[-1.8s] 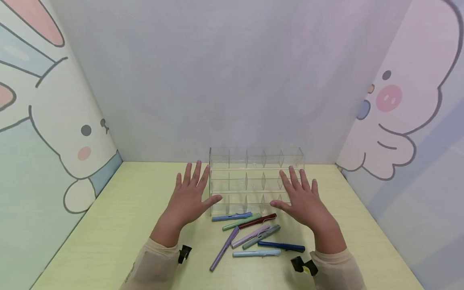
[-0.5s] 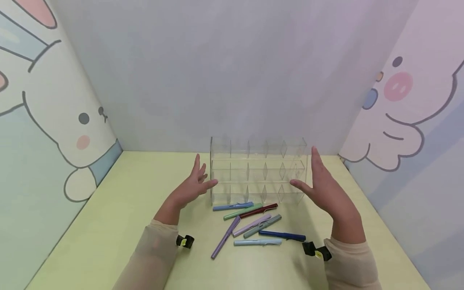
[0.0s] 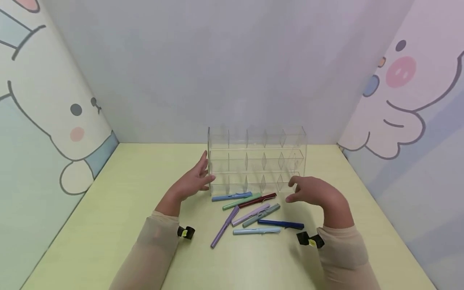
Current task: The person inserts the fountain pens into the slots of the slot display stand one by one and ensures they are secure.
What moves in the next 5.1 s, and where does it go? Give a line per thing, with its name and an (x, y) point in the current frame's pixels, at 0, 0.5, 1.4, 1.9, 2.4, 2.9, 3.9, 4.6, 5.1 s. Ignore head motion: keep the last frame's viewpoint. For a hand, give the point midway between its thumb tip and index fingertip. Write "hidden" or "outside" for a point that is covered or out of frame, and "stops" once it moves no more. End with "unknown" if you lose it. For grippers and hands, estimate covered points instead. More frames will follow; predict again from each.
dark red fountain pen: (257, 201) (258, 201) (267, 196) (271, 190) (275, 174) (284, 152) (293, 141) (278, 129) (260, 128)
right hand: (288, 196) (274, 202) (279, 193) (273, 183) (284, 165) (307, 148) (320, 144) (301, 126) (277, 115)

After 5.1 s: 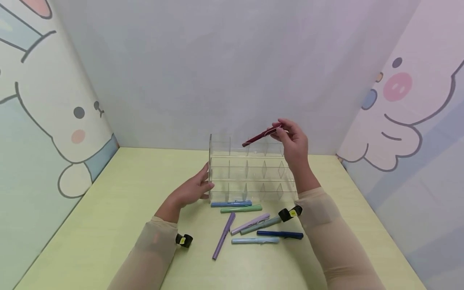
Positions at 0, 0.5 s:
dark red fountain pen: (262, 135) (250, 140)
right hand: (279, 123) (267, 129)

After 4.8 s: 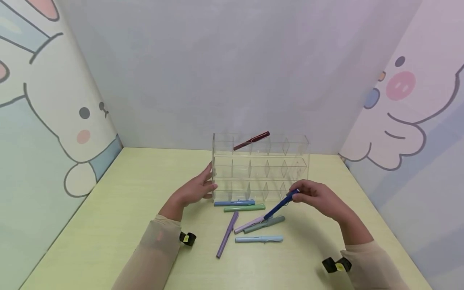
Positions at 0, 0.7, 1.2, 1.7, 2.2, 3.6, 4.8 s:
dark blue fountain pen: (281, 204) (277, 174) (284, 159) (293, 141) (282, 139) (272, 139) (271, 139)
right hand: (295, 197) (294, 164) (304, 151) (317, 140) (303, 135) (287, 136) (286, 137)

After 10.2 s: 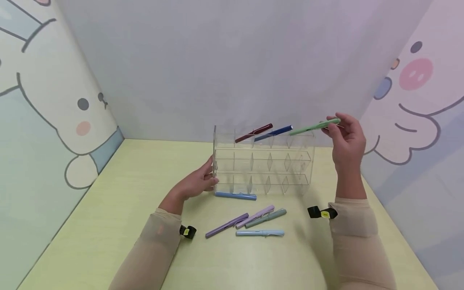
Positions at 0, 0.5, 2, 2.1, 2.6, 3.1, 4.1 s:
light green fountain pen: (315, 126) (296, 133) stops
right hand: (337, 119) (315, 121) (312, 125) (313, 124) (324, 135) (293, 177) (273, 235)

